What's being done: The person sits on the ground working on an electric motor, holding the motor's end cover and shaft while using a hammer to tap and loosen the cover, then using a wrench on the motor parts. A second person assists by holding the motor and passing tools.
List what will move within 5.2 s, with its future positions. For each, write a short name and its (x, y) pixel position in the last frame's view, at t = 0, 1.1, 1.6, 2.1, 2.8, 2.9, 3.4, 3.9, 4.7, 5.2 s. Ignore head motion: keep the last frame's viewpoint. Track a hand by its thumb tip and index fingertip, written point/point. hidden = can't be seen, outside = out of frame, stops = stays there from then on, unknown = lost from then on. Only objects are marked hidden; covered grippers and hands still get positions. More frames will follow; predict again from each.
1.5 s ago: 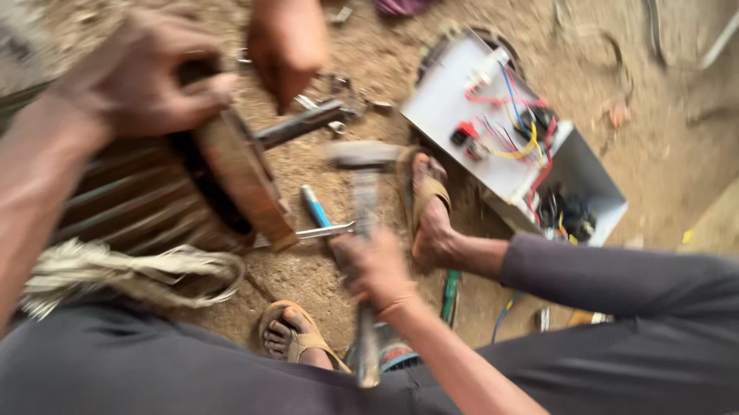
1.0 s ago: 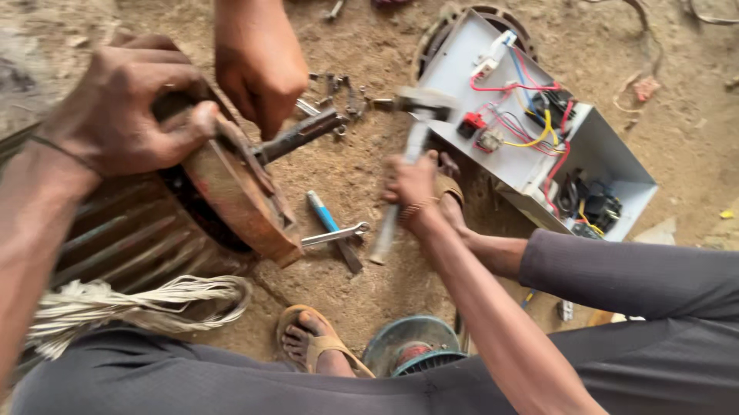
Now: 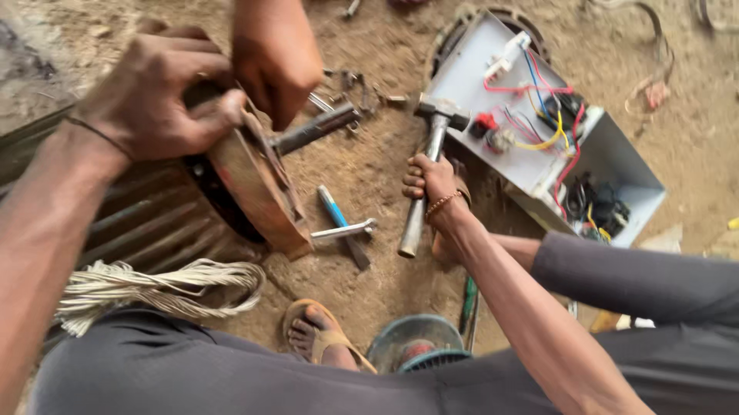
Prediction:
metal-handled hammer: (430, 159) (388, 147) (391, 164) (402, 154) (451, 235) (429, 229) (365, 237) (393, 217) (437, 126) (429, 128)
left hand: (234, 98)/(223, 88) (238, 109)/(224, 98) (264, 87)/(228, 88) (286, 52)/(249, 60) (257, 90)/(238, 45) (254, 95)/(221, 47) (225, 116)/(198, 99) (228, 119)/(202, 97) (230, 122)/(207, 102) (223, 118)/(207, 91)
right hand: (409, 159)/(409, 161) (368, 152)/(372, 154) (368, 170)/(369, 169) (403, 134)/(398, 146) (442, 210)/(435, 231) (432, 213)/(421, 224) (352, 234)/(345, 244) (386, 218)/(389, 237) (404, 127)/(405, 133) (412, 130)/(419, 133)

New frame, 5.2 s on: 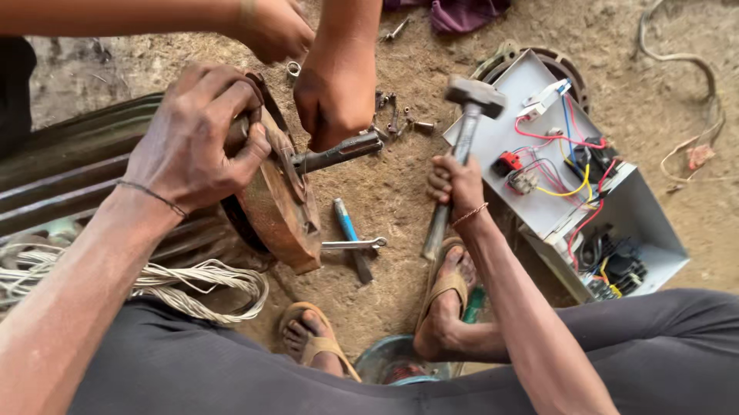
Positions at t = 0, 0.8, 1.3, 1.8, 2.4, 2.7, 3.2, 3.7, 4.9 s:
metal-handled hammer: (456, 156) (349, 202) (351, 209) (350, 213) (368, 208) (492, 152) (474, 151) (398, 181) (405, 247)
left hand: (258, 129)/(247, 101) (275, 115)/(260, 96) (283, 107)/(261, 95) (270, 107)/(246, 110) (262, 99)/(254, 94) (260, 106)/(246, 104) (261, 110)/(257, 96) (272, 81)/(276, 63) (303, 132)/(300, 122)
right hand: (439, 155)/(446, 158) (351, 196)/(357, 202) (348, 224)/(354, 225) (353, 211)/(357, 218) (354, 229)/(364, 226) (462, 150)/(466, 156) (459, 159)/(459, 162) (389, 188)/(395, 195) (403, 198)/(380, 216)

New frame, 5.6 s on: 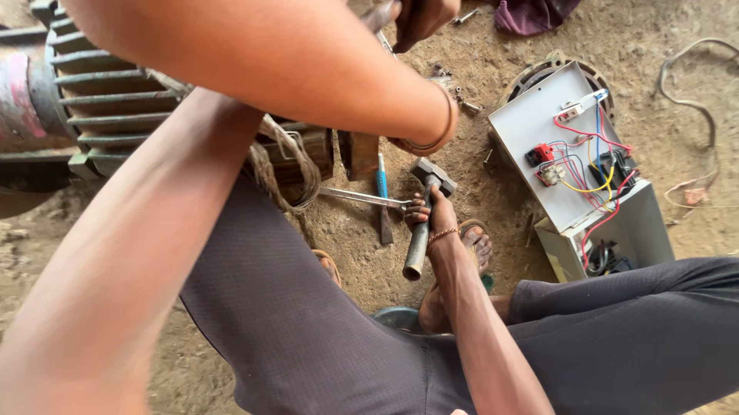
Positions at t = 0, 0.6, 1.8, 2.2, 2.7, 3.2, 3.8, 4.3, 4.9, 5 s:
metal-handled hammer: (425, 213) (403, 212) (419, 206) (421, 207) (406, 223) stops
thin dark bolt: hidden hidden hidden hidden hidden hidden hidden hidden (443, 109) (469, 112)
left hand: (346, 109)/(342, 99) (365, 153)/(362, 145) (362, 18)/outside (413, 22)/outside (398, 27)/(393, 1) (366, 36)/outside (380, 40)/outside (383, 40)/outside (370, 38)/outside (368, 43)/outside
right hand: (431, 172)/(414, 185) (418, 185)/(395, 196) (408, 178)/(395, 193) (412, 178)/(403, 196) (399, 113)/(393, 111) (366, 109)/(362, 117) (367, 104)/(362, 114) (381, 113)/(377, 116) (454, 95)/(449, 99) (476, 97)/(480, 93)

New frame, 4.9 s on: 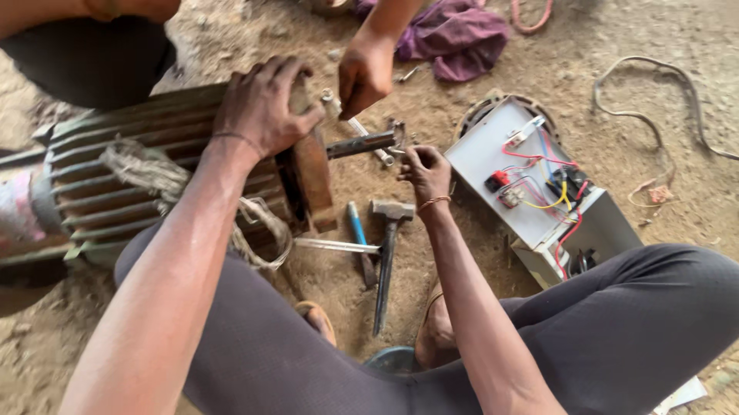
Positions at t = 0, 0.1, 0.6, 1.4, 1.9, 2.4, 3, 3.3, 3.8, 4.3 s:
metal-handled hammer: (387, 256) (387, 256) (392, 253) (390, 195) (386, 205) (387, 208) (419, 202) (384, 258) (442, 195) (395, 190)
thin dark bolt: (401, 151) (425, 149) (442, 138) stops
left hand: (317, 107)/(303, 67) (317, 111)/(301, 74) (320, 103)/(290, 52) (314, 115)/(296, 86) (305, 116)/(296, 84) (317, 119)/(305, 88) (319, 97)/(306, 66) (338, 79)/(322, 48) (312, 90)/(308, 47) (299, 109)/(286, 98)
right hand: (403, 139)/(402, 142) (424, 137)/(429, 132) (372, 232)/(378, 237) (381, 213)/(382, 207) (373, 210)/(378, 211) (379, 216)/(381, 214) (411, 201)/(421, 206) (390, 251)/(393, 258) (454, 187)/(436, 200) (388, 189)/(379, 179)

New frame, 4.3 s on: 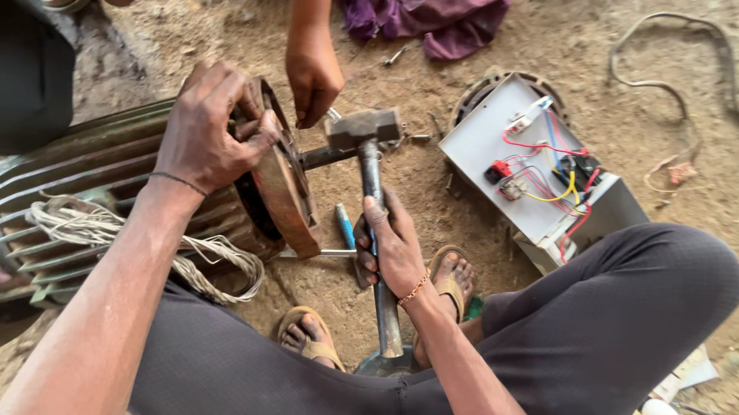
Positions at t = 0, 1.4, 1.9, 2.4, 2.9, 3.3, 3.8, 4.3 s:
metal-handled hammer: (374, 207) (379, 154) (349, 176) (420, 213) (360, 212) (422, 217) (345, 207) (394, 217)
left hand: (266, 114)/(250, 102) (328, 66)/(303, 53) (334, 58)/(295, 13) (304, 94)/(295, 71) (255, 112)/(255, 97) (266, 104)/(255, 90) (264, 94)/(256, 52) (244, 120)/(249, 81)
right hand: (369, 201)/(361, 186) (405, 136)/(400, 146) (372, 154)/(374, 127) (413, 211)/(419, 212) (373, 214)/(379, 212) (404, 219)/(413, 220) (330, 223)/(337, 213) (371, 236)/(378, 235)

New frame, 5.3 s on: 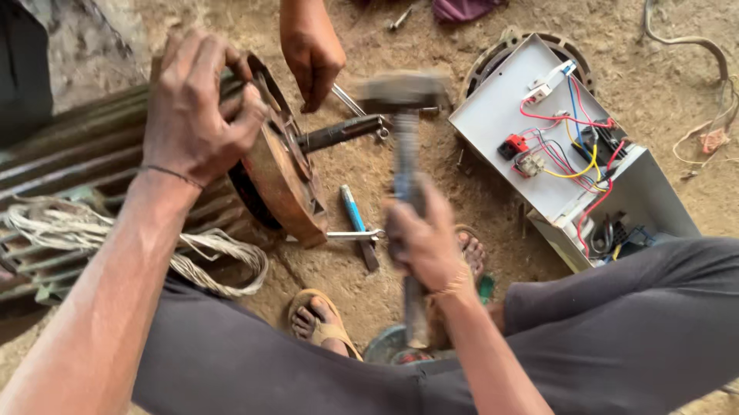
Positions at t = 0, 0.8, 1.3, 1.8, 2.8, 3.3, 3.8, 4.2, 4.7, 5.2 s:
metal-handled hammer: (408, 184) (400, 156) (406, 163) (411, 177) (399, 230) (399, 230) (410, 173) (401, 189) (411, 167) (373, 159)
left hand: (249, 86)/(229, 76) (254, 91)/(245, 73) (256, 81)/(249, 72) (301, 87)/(291, 47) (347, 19)/outside (337, 37)/(330, 8) (280, 100)/(260, 59) (256, 77)/(238, 54) (258, 76)/(261, 67) (250, 62)/(257, 71)
right hand: (391, 208)/(397, 195) (385, 170)/(389, 167) (387, 171)/(391, 179) (402, 172)/(408, 168) (339, 152)/(351, 142) (398, 160)/(432, 146) (397, 177)/(390, 188) (390, 226)/(391, 228) (385, 193)/(392, 198) (356, 192)/(365, 193)

